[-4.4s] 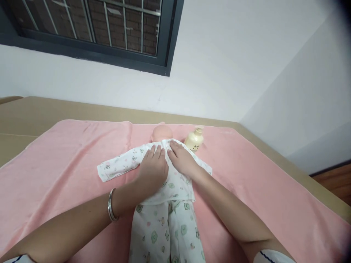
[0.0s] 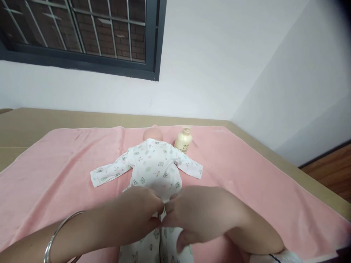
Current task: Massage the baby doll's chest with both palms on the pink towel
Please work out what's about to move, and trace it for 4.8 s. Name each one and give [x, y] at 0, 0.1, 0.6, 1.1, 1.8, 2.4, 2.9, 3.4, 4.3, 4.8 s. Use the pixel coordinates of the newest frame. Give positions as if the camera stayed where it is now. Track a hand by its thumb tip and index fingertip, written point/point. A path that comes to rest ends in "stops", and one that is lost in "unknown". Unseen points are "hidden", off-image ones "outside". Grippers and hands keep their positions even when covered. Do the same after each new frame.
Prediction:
left hand: [156, 216]/[160, 223] [164, 194]/[170, 197] [168, 119]/[181, 125] [162, 127]/[178, 133] [147, 132]/[166, 131] [135, 150]/[160, 136] [195, 239]/[197, 167] [155, 148]/[150, 133] [142, 147]/[141, 139] [144, 149]/[146, 141]
right hand: [177, 246]/[173, 241] [177, 222]/[169, 220] [185, 133]/[183, 125] [179, 130]/[182, 131] [144, 161]/[153, 133] outside/[137, 172] [161, 204]/[187, 153] [148, 160]/[142, 147] [150, 164]/[150, 150] [149, 162]/[146, 150]

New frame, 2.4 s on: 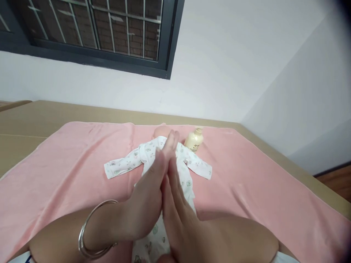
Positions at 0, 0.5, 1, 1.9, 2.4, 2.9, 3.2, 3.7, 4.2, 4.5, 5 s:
left hand: [161, 146]/[180, 134] [229, 235]/[220, 166] [171, 146]/[165, 131] [154, 144]/[152, 136] [155, 147]/[157, 138] [160, 148]/[159, 141] [164, 154]/[164, 145] [165, 155]/[163, 145] [162, 149]/[159, 141] [161, 150]/[160, 141] [162, 152]/[160, 143]
right hand: [141, 256]/[160, 167] [182, 200]/[211, 152] [165, 157]/[157, 144] [161, 162]/[160, 148] [160, 159]/[157, 147] [166, 154]/[167, 145] [170, 146]/[169, 142] [168, 147]/[169, 141] [168, 148]/[168, 141] [165, 153]/[168, 144] [166, 149]/[167, 142]

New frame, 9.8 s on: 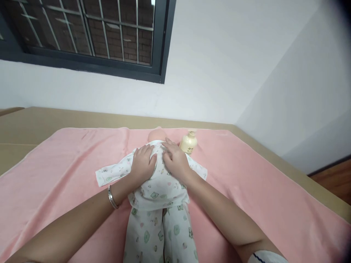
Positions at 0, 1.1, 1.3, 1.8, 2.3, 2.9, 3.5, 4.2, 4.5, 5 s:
left hand: [154, 153]/[155, 146] [176, 120]/[183, 130] [175, 119]/[184, 128] [166, 121]/[177, 129] [154, 132]/[170, 135] [144, 133]/[167, 129] [154, 144]/[154, 138] [152, 153]/[154, 146] [152, 154]/[155, 147] [154, 157]/[156, 147]
right hand: [163, 152]/[158, 144] [189, 138]/[188, 127] [187, 139]/[188, 126] [186, 141]/[187, 128] [152, 168]/[153, 145] [130, 237]/[144, 168] [154, 159]/[151, 147] [158, 155]/[163, 145] [157, 161]/[154, 150] [157, 156]/[156, 147]

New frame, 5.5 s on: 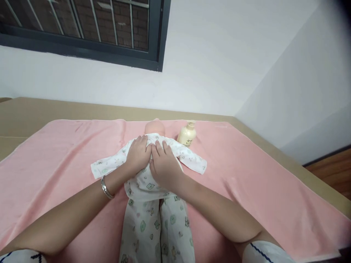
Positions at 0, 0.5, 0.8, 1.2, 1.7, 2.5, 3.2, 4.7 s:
left hand: [149, 143]/[148, 136] [152, 145]/[153, 136] [155, 152]/[157, 142] [154, 146]/[153, 137] [155, 147]/[154, 139] [153, 148]/[152, 142] [153, 145]/[152, 138] [155, 148]/[156, 139]
right hand: [153, 155]/[153, 143] [157, 156]/[158, 144] [160, 145]/[162, 137] [159, 147]/[160, 138] [159, 146]/[160, 138] [160, 146]/[159, 140] [158, 147]/[161, 136] [160, 147]/[158, 140]

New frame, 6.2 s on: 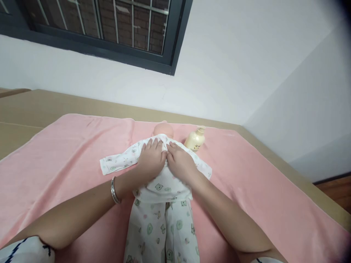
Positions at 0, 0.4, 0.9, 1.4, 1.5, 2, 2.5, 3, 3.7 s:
left hand: [163, 151]/[162, 141] [161, 148]/[160, 139] [161, 148]/[160, 140] [160, 148]/[159, 139] [159, 148]/[159, 139] [170, 126]/[177, 128] [182, 116]/[192, 124] [183, 115]/[194, 124] [170, 126]/[181, 136]
right hand: [168, 151]/[165, 145] [165, 152]/[163, 142] [180, 141]/[176, 135] [167, 147]/[165, 138] [166, 148]/[165, 138] [192, 136]/[193, 122] [196, 136]/[195, 126] [204, 136]/[199, 124] [198, 137]/[196, 126]

